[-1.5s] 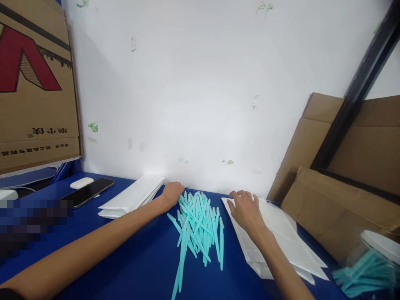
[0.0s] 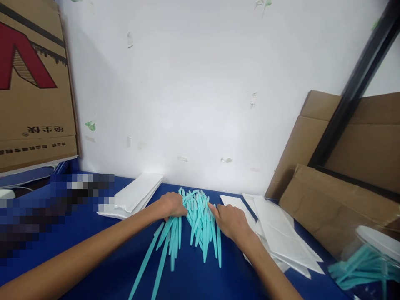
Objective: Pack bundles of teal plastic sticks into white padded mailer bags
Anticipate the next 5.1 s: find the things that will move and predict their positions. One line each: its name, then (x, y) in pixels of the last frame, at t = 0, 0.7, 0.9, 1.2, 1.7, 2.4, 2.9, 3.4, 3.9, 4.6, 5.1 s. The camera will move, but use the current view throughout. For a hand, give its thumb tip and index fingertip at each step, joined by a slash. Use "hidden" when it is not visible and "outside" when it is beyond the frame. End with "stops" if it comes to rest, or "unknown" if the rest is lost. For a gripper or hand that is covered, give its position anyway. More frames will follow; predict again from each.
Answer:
bundle of teal plastic sticks: (174, 223) (167, 199) (170, 187) (173, 171) (185, 180) (191, 196) (187, 189) (194, 201) (181, 199) (174, 183) (197, 198)
left hand: (184, 216)/(177, 217) (181, 191)/(175, 197) unknown
right hand: (210, 204)/(219, 217) (211, 204)/(220, 217) (214, 196)/(219, 206) (215, 185)/(197, 189) (187, 201)/(177, 200) (189, 208)/(187, 202) (205, 191)/(198, 192) (204, 186)/(205, 192) (190, 195)/(198, 184) (198, 196)/(184, 199) (197, 198)/(182, 203)

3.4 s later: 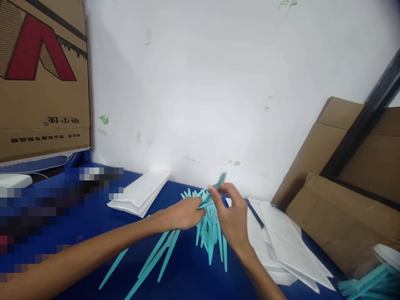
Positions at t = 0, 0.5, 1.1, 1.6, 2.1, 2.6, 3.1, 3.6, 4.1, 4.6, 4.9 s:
bundle of teal plastic sticks: (204, 201) (190, 198) (186, 182) (206, 198) (185, 212) (184, 213) stops
left hand: (206, 209)/(201, 214) (209, 186)/(202, 200) (202, 171)/(192, 191) (221, 200)/(211, 207) (191, 209)/(192, 230) (190, 210)/(194, 230) (191, 208)/(194, 230) (190, 212)/(194, 232) (188, 214)/(191, 236) (185, 213)/(196, 229) (185, 214)/(197, 229)
right hand: (215, 187)/(216, 193) (200, 195)/(207, 184) (207, 196)/(192, 198) (205, 198)/(190, 203) (199, 197)/(195, 201) (197, 199)/(196, 212) (197, 200)/(198, 208) (197, 201)/(202, 202) (199, 205)/(195, 196) (199, 207)/(192, 194) (198, 202)/(192, 197)

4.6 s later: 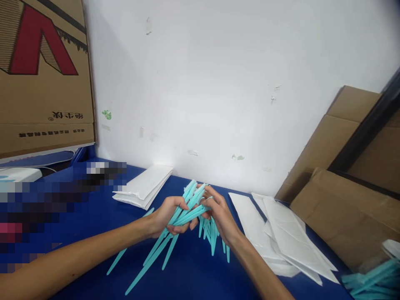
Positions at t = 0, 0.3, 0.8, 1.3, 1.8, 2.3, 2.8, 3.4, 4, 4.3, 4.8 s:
bundle of teal plastic sticks: (189, 208) (188, 208) (189, 208) (188, 208) (187, 193) (182, 201) (174, 183) (168, 180) (172, 186) (168, 189) (173, 194)
left hand: (188, 206)/(199, 221) (187, 207)/(199, 221) (187, 208)/(200, 221) (188, 209)/(194, 227) (195, 200)/(187, 207) (179, 216)/(172, 216) (182, 177)/(181, 192) (177, 169)/(178, 179) (179, 172)/(178, 185) (178, 171)/(178, 185) (189, 179)/(183, 193)
right hand: (202, 200)/(195, 187) (201, 195)/(195, 190) (209, 189)/(196, 189) (209, 187)/(202, 199) (219, 183)/(208, 181) (215, 185)/(207, 187) (211, 186)/(200, 191) (185, 208)/(178, 222) (175, 217)/(179, 238) (219, 188)/(224, 200) (265, 207)/(285, 207)

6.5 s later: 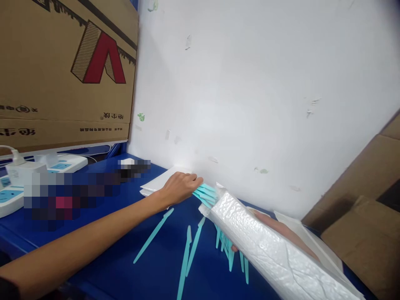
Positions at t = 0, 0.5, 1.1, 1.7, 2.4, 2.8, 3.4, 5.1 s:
white padded mailer bag: (269, 248) (269, 251) (263, 249) (263, 245) (269, 225) (240, 232) (237, 248) (215, 239)
bundle of teal plastic sticks: (204, 194) (208, 203) (202, 196) (202, 193) hidden hidden hidden hidden
left hand: (190, 182)/(194, 187) (200, 193)/(212, 194) (194, 188)/(200, 179) (195, 188)/(213, 176) (208, 193)/(216, 184) (229, 203)/(228, 192) (231, 212)/(231, 215) (216, 184)/(232, 200)
right hand: (251, 212)/(235, 218) (242, 212)/(226, 209) (235, 208)/(218, 218) (237, 204)/(223, 203) (271, 193)/(244, 197) (247, 197)/(223, 194) (244, 192)/(239, 190) (250, 195)/(238, 193)

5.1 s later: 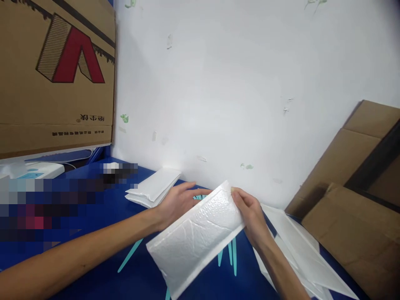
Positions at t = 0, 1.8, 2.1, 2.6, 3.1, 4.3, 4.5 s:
white padded mailer bag: (196, 238) (155, 180) (159, 180) stops
small bunch of teal plastic sticks: (175, 254) (175, 254) (175, 254) (174, 243) hidden (199, 218) (202, 211)
left hand: (200, 183)/(217, 198) (165, 160)/(156, 162) (173, 174)/(161, 181) (175, 226)/(167, 233) unknown
right hand: (233, 191)/(223, 190) (235, 193)/(230, 192) (226, 199)/(221, 195) (228, 199)/(226, 203) (225, 200)/(224, 206) (236, 205)/(242, 220) (237, 211)/(242, 228)

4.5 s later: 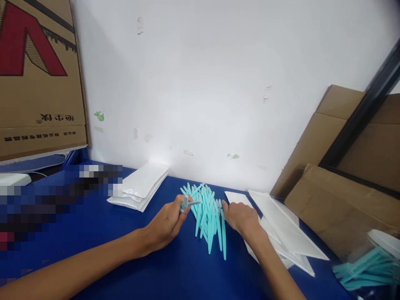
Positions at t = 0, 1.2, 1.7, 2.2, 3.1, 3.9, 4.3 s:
small bunch of teal plastic sticks: (185, 206) (180, 196) (181, 196) (178, 194) (170, 204) (179, 214) (180, 215)
few teal plastic sticks: (223, 227) (227, 226) (231, 228) (221, 224) (197, 215) (190, 217) (188, 214)
left hand: (187, 208)/(189, 209) (185, 201)/(185, 205) (184, 203)/(186, 206) (185, 201)/(186, 205) (185, 193)/(178, 206) (191, 201)/(192, 211) (192, 201)/(194, 213)
right hand: (224, 201)/(231, 216) (226, 217)/(228, 223) (235, 228)/(228, 227) unknown

